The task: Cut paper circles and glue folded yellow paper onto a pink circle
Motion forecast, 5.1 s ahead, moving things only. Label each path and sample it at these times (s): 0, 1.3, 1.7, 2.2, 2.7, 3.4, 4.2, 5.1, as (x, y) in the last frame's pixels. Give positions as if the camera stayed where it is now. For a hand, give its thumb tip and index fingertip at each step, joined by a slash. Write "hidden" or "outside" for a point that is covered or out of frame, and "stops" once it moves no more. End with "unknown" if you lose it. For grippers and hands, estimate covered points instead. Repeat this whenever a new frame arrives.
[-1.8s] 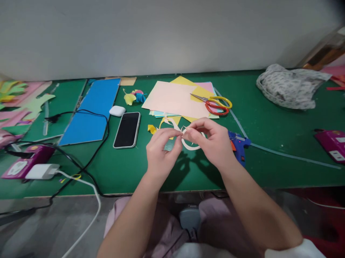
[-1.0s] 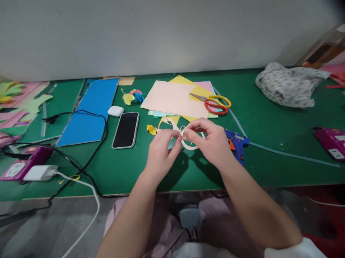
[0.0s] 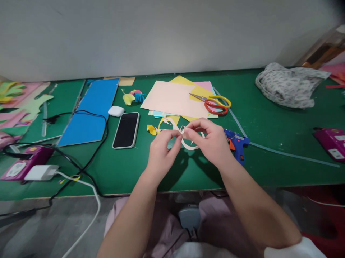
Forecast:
pale pink paper circle: (182, 134) (186, 142) (186, 142) (185, 141) (179, 130) (182, 131) (185, 134) (183, 135)
left hand: (180, 138)/(182, 138) (185, 142)/(185, 143) (184, 140)/(184, 142) (180, 139)/(180, 140) (174, 130)/(172, 131) (177, 135)/(180, 131) (179, 137)/(178, 133) (185, 140)/(180, 124)
right hand: (187, 130)/(186, 132) (190, 138)/(190, 141) (188, 137)/(187, 138) (189, 135)/(189, 139) (192, 128)/(191, 128) (186, 131)/(185, 133) (188, 137)/(182, 127) (185, 131)/(184, 121)

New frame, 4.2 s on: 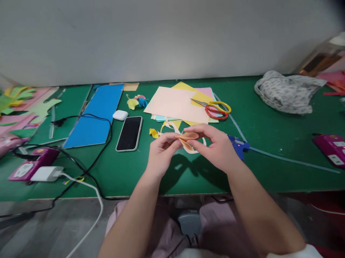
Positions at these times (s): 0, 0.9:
left hand: (182, 140)/(180, 137) (186, 144)/(182, 128)

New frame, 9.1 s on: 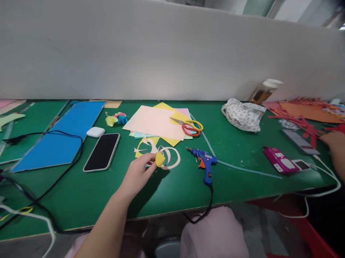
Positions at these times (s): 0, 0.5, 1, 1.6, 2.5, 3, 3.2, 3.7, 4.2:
blue hot glue gun: (205, 159) (205, 159) (205, 159) (200, 158) (198, 167) (203, 172) (205, 173) (205, 170) (200, 172)

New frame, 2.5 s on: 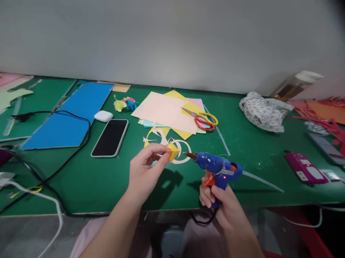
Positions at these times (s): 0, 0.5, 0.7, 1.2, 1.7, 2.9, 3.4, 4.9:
folded yellow paper: (172, 151) (175, 151) (178, 153) (179, 154) (180, 154) (182, 156) stops
blue hot glue gun: (219, 168) (225, 175) (227, 176) (228, 173) (221, 175) stops
left hand: (168, 153)/(169, 152) (171, 154)/(172, 152) (172, 155)/(175, 154) (175, 156)/(178, 155) (176, 157)/(178, 156) (177, 158)/(180, 157) (177, 158)/(180, 157) (177, 159)/(178, 156)
right hand: (210, 185)/(203, 182) (206, 183)/(207, 189) (208, 182)/(209, 189) (210, 180)/(209, 186) (205, 181)/(206, 189) stops

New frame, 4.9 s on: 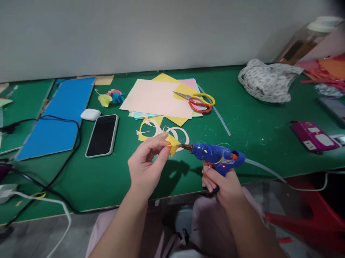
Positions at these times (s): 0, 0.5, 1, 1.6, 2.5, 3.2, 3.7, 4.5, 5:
right hand: (201, 165)/(207, 174) (202, 164)/(206, 171) (203, 165)/(206, 171) (202, 167)/(211, 180) (202, 168)/(209, 177) (202, 167)/(208, 179) (202, 167)/(211, 180) (202, 167)/(208, 176) (202, 166)/(209, 175)

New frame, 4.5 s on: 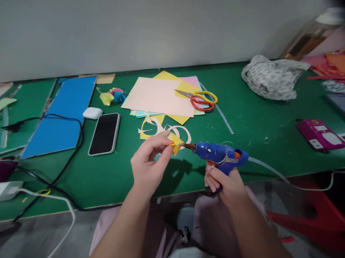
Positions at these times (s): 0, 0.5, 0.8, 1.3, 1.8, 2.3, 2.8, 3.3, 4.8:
left hand: (171, 148)/(172, 144) (171, 148)/(170, 144) (171, 148)/(169, 144) (169, 149)/(169, 145) (169, 148)/(169, 144) (168, 148)/(168, 144) (168, 148)/(167, 144) stops

